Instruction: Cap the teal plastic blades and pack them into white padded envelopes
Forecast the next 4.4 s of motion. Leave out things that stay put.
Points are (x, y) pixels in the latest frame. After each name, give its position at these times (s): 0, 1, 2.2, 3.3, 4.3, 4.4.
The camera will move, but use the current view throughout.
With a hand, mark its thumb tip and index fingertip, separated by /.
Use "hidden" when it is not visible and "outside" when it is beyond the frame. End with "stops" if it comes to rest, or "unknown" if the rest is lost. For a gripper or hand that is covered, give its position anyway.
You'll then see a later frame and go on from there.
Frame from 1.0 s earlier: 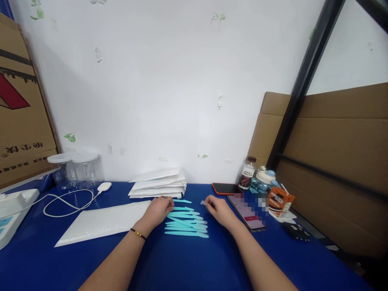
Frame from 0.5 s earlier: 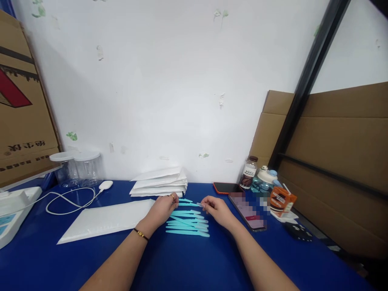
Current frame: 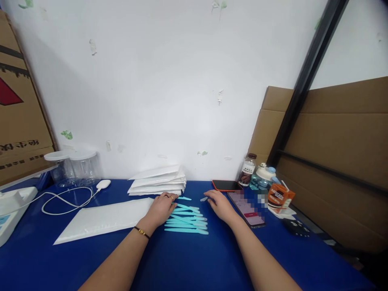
white padded envelope: (103, 220) (103, 220) (103, 220) (103, 220) (147, 224) (150, 226)
bunch of teal plastic blades: (187, 221) (187, 221) (188, 218) (191, 237) (203, 205) (204, 201)
left hand: (177, 203)/(180, 199) (179, 203)/(178, 200) (184, 237)/(186, 204) (185, 248)/(188, 233) (161, 227)/(173, 203) unknown
right hand: (209, 200)/(203, 196) (204, 201)/(201, 200) (195, 235)/(191, 198) (200, 244)/(196, 234) (225, 213)/(221, 207) (224, 206)/(219, 200)

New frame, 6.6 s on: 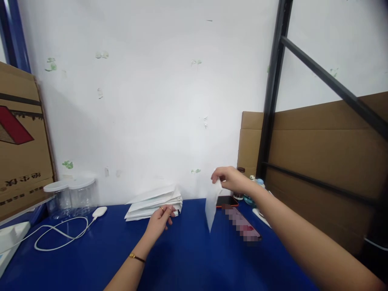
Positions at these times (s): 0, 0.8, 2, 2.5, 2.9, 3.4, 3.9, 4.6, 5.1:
white padded envelope: (212, 204) (200, 202) stops
white padded envelope: hidden hidden (166, 208) (171, 200) (165, 199) (152, 222) (150, 227) (148, 205) (116, 204)
left hand: (173, 205)/(176, 210) (176, 223)/(175, 224) (154, 200)/(160, 193) (175, 187)/(174, 183) (168, 187)/(167, 185) (140, 211)/(147, 205) (133, 208)/(136, 209) (138, 186)/(138, 178) (92, 193)/(104, 182)
right hand: (219, 184)/(213, 185) (216, 198)/(214, 195) (190, 210)/(188, 207) (198, 208)/(190, 210) (191, 211)/(189, 214) (187, 227)/(184, 222) (190, 233)/(181, 236) (191, 230)/(186, 217) (185, 247)/(182, 227)

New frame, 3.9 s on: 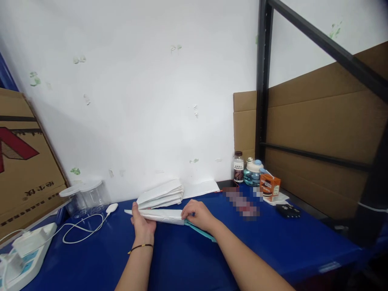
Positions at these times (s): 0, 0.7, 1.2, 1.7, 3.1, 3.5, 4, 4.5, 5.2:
white padded envelope: (156, 216) (150, 198) (120, 200) (120, 231) (119, 235) stops
teal plastic blade: hidden hidden hidden hidden (189, 217) (181, 208) (177, 205) (176, 201) (176, 201)
teal plastic blade: hidden hidden hidden hidden hidden (196, 219) (196, 219) (193, 216) (189, 210)
left hand: (138, 202)/(141, 202) (135, 182)/(136, 175) (94, 193)/(104, 182) (102, 217)/(65, 223) (191, 223)/(192, 223) (179, 214)/(181, 216) (176, 210)/(177, 209) (187, 218)/(187, 219) (182, 212)/(182, 214)
right hand: (190, 217)/(182, 221) (192, 215)/(187, 204) (187, 229)/(185, 213) (206, 199)/(201, 194) (207, 215)/(207, 215) (202, 200)/(200, 203) (203, 204)/(205, 205) (204, 214)/(205, 214) (198, 209)/(200, 211)

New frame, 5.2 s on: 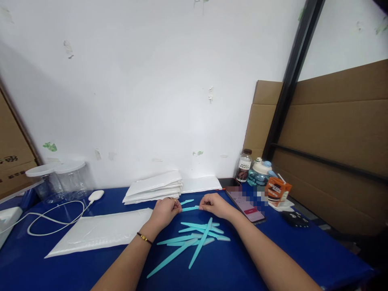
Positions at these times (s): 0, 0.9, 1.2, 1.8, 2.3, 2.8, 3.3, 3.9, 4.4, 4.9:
teal plastic blade: (201, 243) (200, 218) (185, 205) hidden hidden hidden hidden hidden hidden hidden
teal plastic blade: (199, 225) (199, 225) (199, 225) (197, 218) (185, 208) hidden hidden hidden hidden hidden
teal plastic blade: hidden hidden (203, 228) (203, 228) (203, 228) (195, 213) (183, 209) hidden hidden hidden
teal plastic blade: (209, 234) (209, 234) (209, 234) (209, 234) (209, 234) (209, 234) (209, 234) (204, 227) (196, 211) (179, 211)
left hand: (180, 209)/(180, 211) (199, 220)/(195, 222) (179, 206)/(178, 208) (192, 218)/(189, 221) (186, 211)/(184, 208) (189, 213)/(187, 214) (177, 206)/(175, 210) (194, 224)/(192, 224) (186, 210)/(184, 214) (172, 204)/(171, 209)
right hand: (200, 208)/(201, 210) (208, 216)/(209, 215) (208, 205)/(209, 204) (207, 219)/(207, 217) (213, 216)/(213, 214) (208, 216)/(208, 214) (211, 213)/(211, 212) (220, 235)/(219, 229) (210, 215)/(212, 213) (212, 208)/(212, 208)

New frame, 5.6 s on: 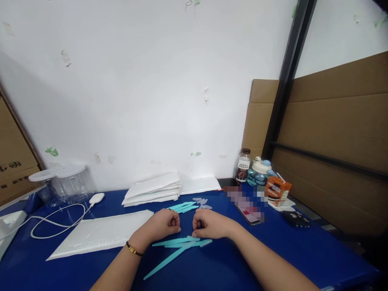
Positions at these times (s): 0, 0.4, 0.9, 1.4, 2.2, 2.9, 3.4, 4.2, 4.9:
teal plastic blade: (176, 241) (185, 229) (176, 209) hidden hidden hidden hidden hidden hidden
teal plastic blade: (187, 244) (187, 244) (187, 244) (192, 230) (182, 211) hidden hidden hidden hidden
teal plastic blade: (169, 259) (169, 259) (169, 259) (169, 259) (167, 261) (185, 231) (182, 214) (188, 220) (185, 228)
left hand: (181, 230)/(177, 230) (180, 230)/(178, 230) (171, 210)/(171, 208) (189, 233)/(186, 230) (178, 215)/(175, 216) (175, 233)/(175, 234) (180, 220)/(177, 223) (183, 223)/(180, 226) (173, 216)/(173, 215)
right hand: (195, 238)/(196, 231) (195, 229)/(197, 227) (206, 204)/(208, 206) (207, 234)/(205, 232) (189, 248)/(188, 242) (196, 233)/(197, 231) (206, 212)/(202, 211) (197, 221)/(197, 220) (221, 217)/(220, 215)

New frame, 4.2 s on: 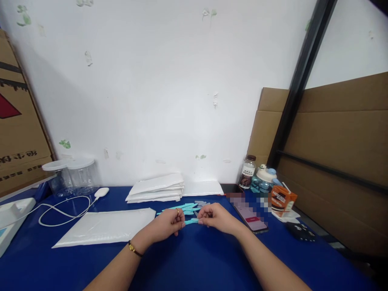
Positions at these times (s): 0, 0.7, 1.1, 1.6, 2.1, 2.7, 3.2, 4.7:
teal plastic blade: (190, 221) (186, 230) stops
teal plastic blade: hidden (183, 214) (190, 216) (192, 226) (192, 232) stops
teal plastic blade: hidden hidden hidden hidden (187, 216) (190, 214) (191, 216) (199, 230)
clear plastic blade cap: hidden (218, 219) (205, 216) (202, 227) (204, 238) stops
left hand: (185, 224)/(182, 227) (175, 216)/(175, 215) (182, 216)/(179, 218) (187, 227)/(184, 228) (178, 217)/(179, 218) (179, 215)/(178, 217) (181, 217)/(179, 218) (178, 210)/(176, 215)
right hand: (199, 223)/(199, 222) (223, 221)/(222, 219) (208, 219)/(209, 218) (202, 231)/(202, 228) (213, 215)/(209, 213) (207, 210)/(208, 214) (205, 212)/(207, 216) (209, 217)/(209, 217)

